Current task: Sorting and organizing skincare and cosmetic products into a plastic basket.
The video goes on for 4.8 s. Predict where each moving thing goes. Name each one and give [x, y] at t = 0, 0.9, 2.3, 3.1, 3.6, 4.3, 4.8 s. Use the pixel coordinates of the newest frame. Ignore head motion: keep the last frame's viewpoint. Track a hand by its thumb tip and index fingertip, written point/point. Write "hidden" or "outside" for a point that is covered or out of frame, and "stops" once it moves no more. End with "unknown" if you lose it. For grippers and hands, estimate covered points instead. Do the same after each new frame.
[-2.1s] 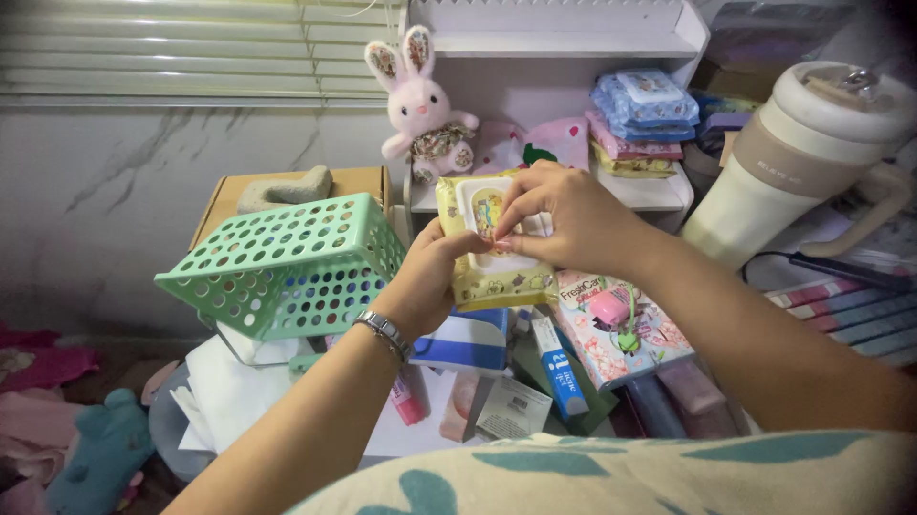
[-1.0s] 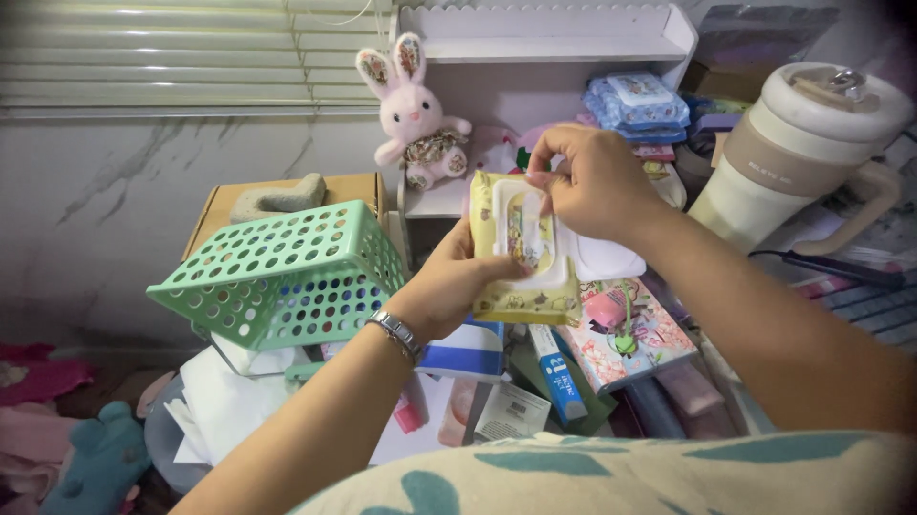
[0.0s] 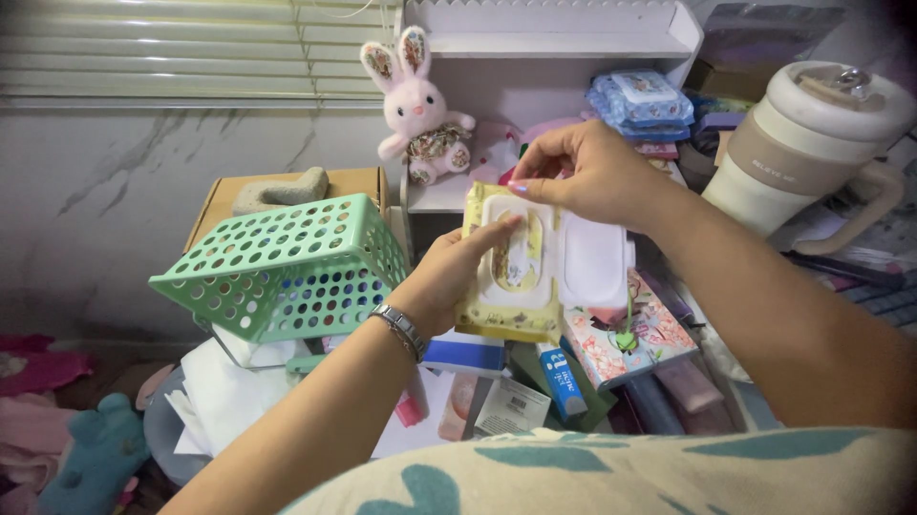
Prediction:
yellow wet wipes pack: [514, 262] [501, 245] [470, 246] [476, 228] [500, 210] [537, 150] [657, 88]
white wet wipe: hidden hidden [540, 201] [607, 242] [590, 294] [585, 264] [630, 177]
left hand: [511, 223]/[520, 237] [487, 201]/[490, 209] [466, 207]/[459, 217] [479, 201]/[477, 201] [467, 164]/[491, 173] [537, 141]/[526, 136] [566, 145]/[573, 147]
right hand: [517, 193]/[515, 186] [509, 223]/[514, 226] [591, 140]/[573, 142] [586, 152]/[577, 169] [539, 187]/[511, 209] [582, 166]/[554, 168] [667, 88]/[644, 86]

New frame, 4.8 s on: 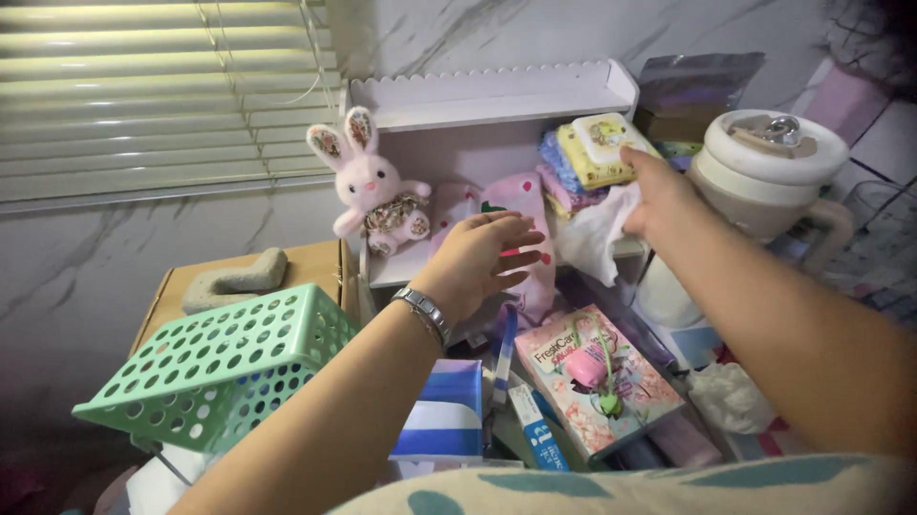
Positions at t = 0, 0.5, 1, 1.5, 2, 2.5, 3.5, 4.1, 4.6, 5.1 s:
yellow wet wipes pack: [606, 149] [581, 152] [598, 144] [605, 153] stops
white wet wipe: [595, 233] [583, 238] [595, 231] [515, 262] [382, 349] [262, 374] [187, 411] [224, 423] [224, 461] [129, 469]
left hand: [521, 220]/[530, 218] [527, 222]/[531, 220] [527, 226]/[534, 224] [511, 279]/[511, 285] [332, 316]/[331, 296] [190, 373]/[233, 352] [58, 378]/[101, 396] [121, 417]/[165, 348] [114, 410]/[176, 395] [50, 412]/[94, 391]
right hand: [616, 148]/[594, 146] [600, 144]/[591, 153] [623, 123]/[616, 131] [518, 179]/[510, 182] [417, 308]/[401, 303] [300, 311]/[292, 293] [245, 336]/[265, 277] [263, 323]/[266, 287] [223, 366]/[219, 325] [170, 448]/[178, 434]

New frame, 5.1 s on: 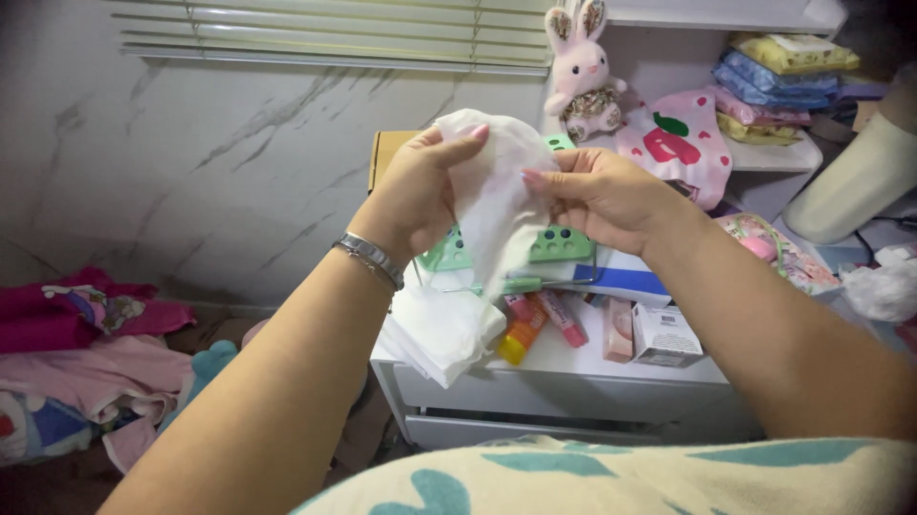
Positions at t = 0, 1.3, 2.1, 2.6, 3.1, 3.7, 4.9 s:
white wet wipe: [497, 189] [554, 217] [477, 256] [469, 250] [472, 259] [469, 257] [541, 256]
green perforated plastic basket: [502, 236] [511, 211] [532, 238] [533, 243] [536, 245] [541, 244] [546, 250]
left hand: [479, 128]/[493, 126] [454, 160]/[464, 157] [450, 215]/[435, 233] [441, 252]/[441, 238] [446, 261]/[451, 237] stops
right hand: [534, 175]/[517, 179] [595, 174]/[555, 171] [506, 253]/[482, 249] [457, 292]/[441, 281] [470, 300]/[453, 280] [499, 306]/[478, 268] [507, 288]/[564, 241]

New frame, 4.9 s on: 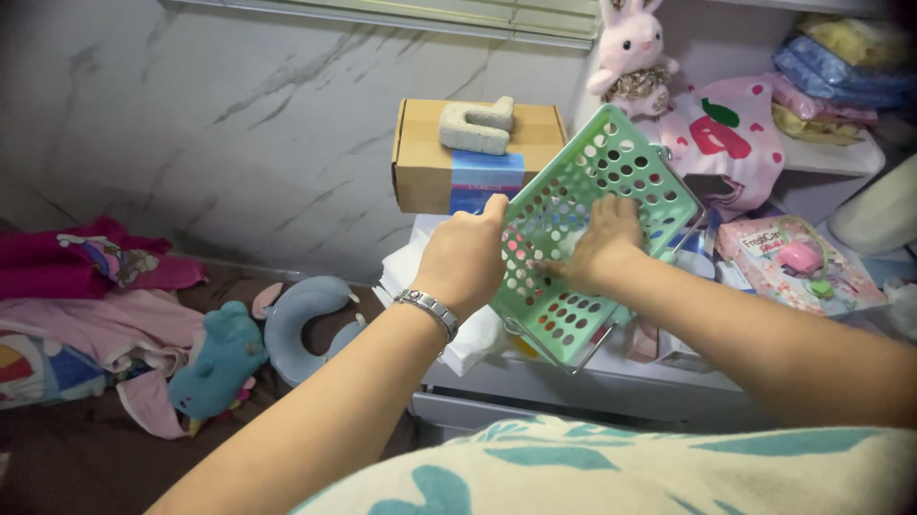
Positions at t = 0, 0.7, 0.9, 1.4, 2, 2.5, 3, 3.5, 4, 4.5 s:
white wet wipe: [576, 240] hidden hidden hidden hidden hidden [560, 209] hidden hidden hidden
green perforated plastic basket: [590, 236] [586, 239] [589, 234] [592, 238] [589, 238] [583, 234] [583, 230] [579, 232] [589, 269] [634, 305]
left hand: [488, 244]/[495, 217] [483, 250]/[486, 225] [484, 253]/[490, 223] [487, 247]/[495, 218] [486, 245]/[501, 214] [482, 250]/[492, 219] [483, 251]/[485, 223] [474, 249]/[480, 219] [478, 257]/[454, 252] [518, 252]/[521, 269]
right hand: [539, 272]/[601, 226] [552, 319]/[540, 299] [579, 307]/[575, 274] [579, 302]/[573, 285] [589, 259]/[591, 241] [574, 256]/[580, 234] [562, 248]/[575, 190] [567, 316]/[558, 315] [547, 329]/[537, 310] [521, 305]/[515, 304]

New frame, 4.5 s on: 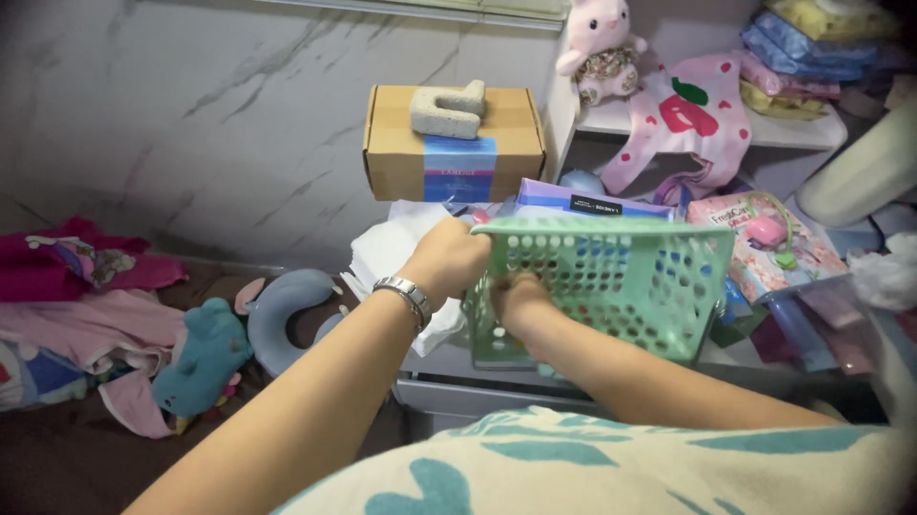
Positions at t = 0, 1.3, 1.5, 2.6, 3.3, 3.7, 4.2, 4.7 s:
white wet wipe: hidden hidden hidden [770, 311] [815, 313] [785, 325] [812, 340] [829, 311]
green perforated plastic basket: [599, 290] [835, 217] [888, 258] [848, 299] [800, 254] [879, 313] [824, 284] outside
left hand: [482, 243]/[487, 259] [726, 171]/[683, 130] [770, 172]/[759, 123] [800, 218]/[749, 169] [737, 155]/[712, 147] [823, 212]/[790, 191] [733, 199]/[733, 172] [844, 243]/[854, 205]
right hand: [492, 295]/[487, 294] [675, 353]/[665, 340] [698, 418]/[722, 394] [760, 325]/[762, 331] [837, 349]/[815, 332] [829, 349]/[814, 338] [857, 364]/[826, 345] [852, 315]/[841, 301]

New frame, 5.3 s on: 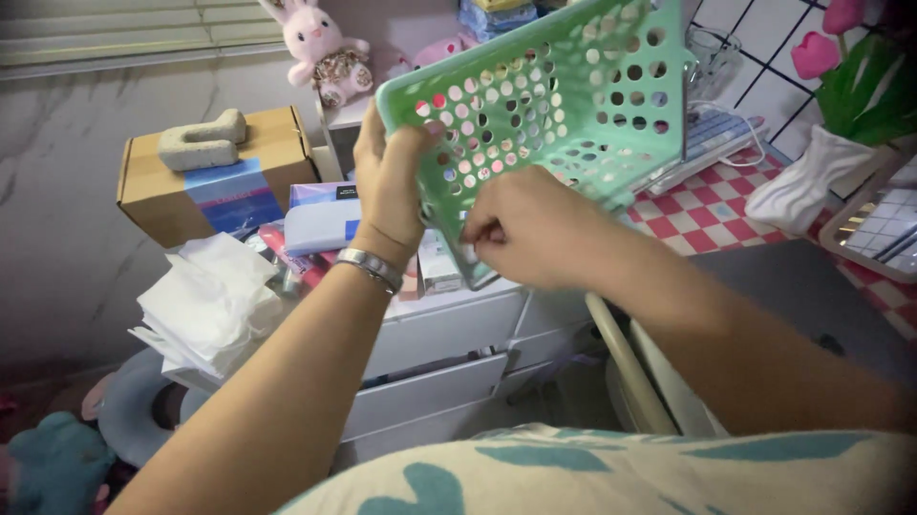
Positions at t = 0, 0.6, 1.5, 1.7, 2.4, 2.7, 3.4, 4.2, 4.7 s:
white wet wipe: [470, 246] hidden hidden hidden hidden [418, 238] [420, 140] [423, 10] hidden
green perforated plastic basket: [533, 129] [549, 156] [491, 106] [454, 74] [452, 103] [442, 86] [454, 95] [514, 143] [534, 138]
left hand: [423, 129]/[425, 101] [473, 169]/[428, 122] [380, 126]/[414, 118] [428, 88]/[415, 93] [389, 128]/[417, 134] [373, 104]/[416, 99] [375, 107]/[406, 103] [444, 145]/[460, 133] [459, 136]/[467, 123]
right hand: [485, 255]/[470, 247] [470, 155]/[460, 145] [431, 161]/[430, 159] [443, 213]/[407, 181] [429, 226]/[438, 212] [422, 230]/[422, 218] [426, 186]/[425, 177] [443, 17]/[445, 10] [471, 109]/[476, 98]

